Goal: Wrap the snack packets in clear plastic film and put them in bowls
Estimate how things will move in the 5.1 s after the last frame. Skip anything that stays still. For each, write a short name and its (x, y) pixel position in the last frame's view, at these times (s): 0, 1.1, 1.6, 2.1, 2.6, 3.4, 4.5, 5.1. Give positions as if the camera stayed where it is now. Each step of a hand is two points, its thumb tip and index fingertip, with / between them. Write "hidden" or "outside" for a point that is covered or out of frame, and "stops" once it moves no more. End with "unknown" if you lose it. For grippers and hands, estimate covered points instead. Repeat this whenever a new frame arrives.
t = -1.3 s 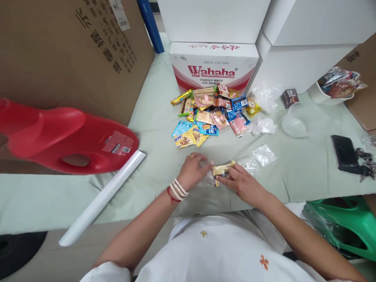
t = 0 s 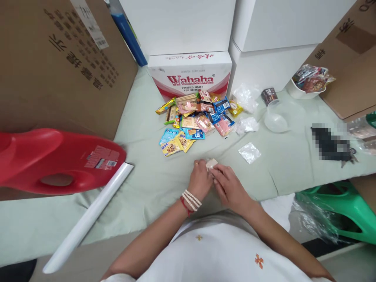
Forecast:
yellow snack packet in clear film: (211, 165) (273, 116) stops
dark brown snack packet: (269, 96) (269, 96) (272, 87) (276, 76) (284, 114) (276, 119) stops
clear plastic film sheet: (250, 153) (250, 153) (250, 153) (250, 153) (250, 153) (250, 153) (230, 163) (252, 180)
left hand: (208, 170)/(209, 168) (175, 188)/(175, 182) unknown
right hand: (216, 182)/(206, 170) (282, 114)/(278, 115) unknown

